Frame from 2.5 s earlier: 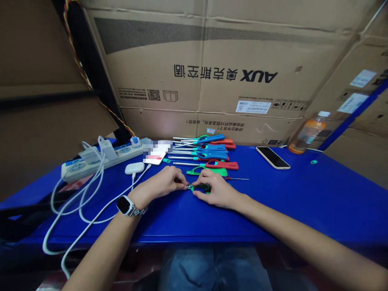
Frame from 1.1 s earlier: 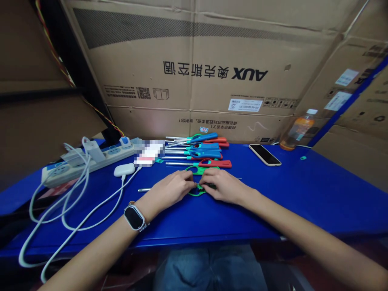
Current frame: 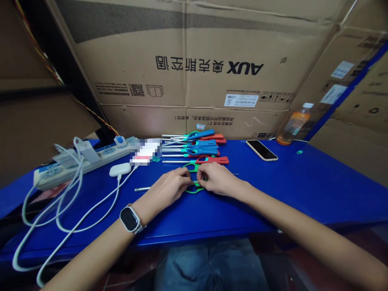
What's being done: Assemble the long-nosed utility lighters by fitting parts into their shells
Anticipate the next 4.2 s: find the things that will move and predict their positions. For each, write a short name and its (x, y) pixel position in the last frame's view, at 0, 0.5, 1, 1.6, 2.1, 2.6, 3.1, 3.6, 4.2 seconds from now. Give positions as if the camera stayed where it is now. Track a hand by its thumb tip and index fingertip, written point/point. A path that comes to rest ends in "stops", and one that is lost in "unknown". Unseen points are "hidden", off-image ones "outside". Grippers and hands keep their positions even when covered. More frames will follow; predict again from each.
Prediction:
green lighter shell cover: (195, 167) (198, 168) (196, 166) (200, 169) (195, 161) (186, 169) (205, 169) stops
teal plastic trigger: (156, 159) (156, 159) (156, 159) (156, 159) (156, 159) (156, 159) (152, 160) (182, 171) hidden
left hand: (189, 184)/(194, 188) (188, 181)/(192, 184) (186, 173)/(190, 172) (186, 172)/(189, 163) (175, 166)/(176, 165) (147, 162)/(153, 161) (151, 170)/(154, 169) (181, 175)/(184, 173) (194, 164)/(195, 164)
right hand: (203, 181)/(200, 183) (208, 166)/(203, 165) (199, 168)/(199, 169) (207, 163)/(199, 163) (205, 165)/(204, 165) (189, 165)/(190, 167) (156, 162)/(160, 161) (189, 167)/(187, 167) (214, 155)/(212, 156)

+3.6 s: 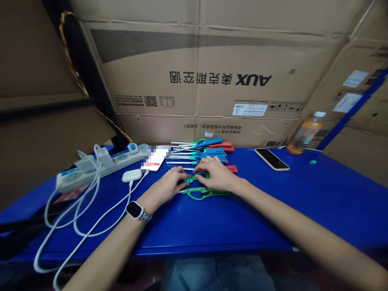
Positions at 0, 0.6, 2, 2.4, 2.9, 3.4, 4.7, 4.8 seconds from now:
teal plastic trigger: (191, 179) hidden (201, 186) (203, 193) (204, 192) (207, 192) (204, 191) (203, 191)
teal nozzle collar: (187, 180) (196, 185) stops
left hand: (190, 182)/(193, 181) (203, 171)/(204, 172) (199, 183)/(200, 185) (196, 191)/(198, 194) (198, 190)/(199, 193) (202, 190)/(201, 194) (200, 197)/(201, 199) (200, 197)/(201, 199)
right hand: (198, 174)/(196, 174) (222, 163)/(220, 164) (214, 193)/(210, 190) (216, 198)/(215, 201) (217, 198)/(214, 202) (208, 196)/(211, 192) (207, 193)/(207, 193) (207, 193)/(208, 196)

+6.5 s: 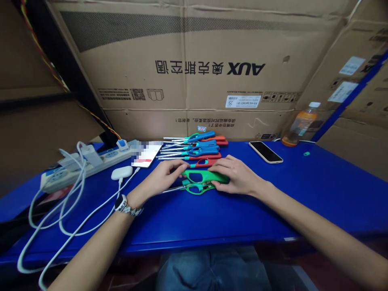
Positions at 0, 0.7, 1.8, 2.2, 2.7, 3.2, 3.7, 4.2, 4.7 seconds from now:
green lighter body with metal tube: (201, 188) (201, 188) (200, 189) (201, 188) (202, 187) (197, 185) (192, 182) (217, 181) (217, 178)
green lighter shell cover: (204, 176) (206, 177) (202, 186) (203, 185) (204, 186) (198, 184) (193, 182) (218, 183) (217, 179)
teal nozzle collar: (185, 182) (185, 182) (185, 182) (185, 182) (185, 182) (183, 176) (168, 159) (171, 152) (177, 158)
left hand: (190, 169)/(190, 172) (185, 164)/(186, 165) (184, 190)/(183, 189) (185, 185)/(184, 186) (183, 180)/(183, 180) (186, 177)/(184, 177) (172, 161)/(170, 160) (172, 151)/(176, 151) (178, 152)/(178, 159)
right hand: (214, 181)/(209, 173) (217, 180)/(210, 172) (212, 188)/(206, 182) (211, 189)/(207, 183) (212, 168)/(211, 171) (188, 192)/(190, 184) (187, 184)/(190, 184) (207, 172)/(204, 172) (204, 175)/(203, 177)

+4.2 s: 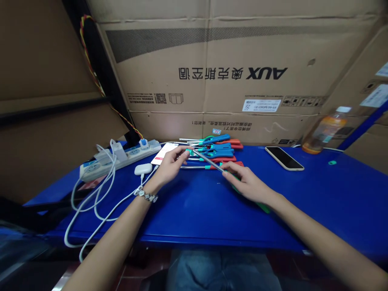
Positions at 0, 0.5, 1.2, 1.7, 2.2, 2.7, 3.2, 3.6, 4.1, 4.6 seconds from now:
green lighter body with metal tube: (233, 184) (233, 181) (225, 182) (222, 189) (226, 175) (229, 175) (224, 160) (219, 165) (215, 164) (225, 163)
green lighter shell cover: (236, 185) (235, 182) (227, 183) (224, 191) (228, 180) (230, 180) (221, 162) (217, 167) (212, 166) (227, 165)
teal nozzle collar: (190, 152) (195, 159) (193, 157) (207, 158) (221, 158) (226, 154) (232, 146) (227, 154) (225, 149) (215, 149)
left hand: (191, 152)/(194, 152) (197, 153)/(196, 159) (196, 151)/(194, 161) (203, 140)/(205, 150) (225, 150)/(227, 161) (227, 157)/(224, 157) (235, 170)/(222, 177) (215, 174)/(214, 177) (217, 172)/(218, 172) (220, 175)/(217, 180)
right hand: (223, 173)/(220, 173) (221, 176)/(219, 178) (214, 177)/(215, 181) (205, 164)/(209, 167) (226, 146)/(217, 155) (225, 144)/(219, 151) (231, 136)/(231, 149) (229, 140)/(232, 159) (218, 157)/(220, 164) (218, 172)/(218, 167)

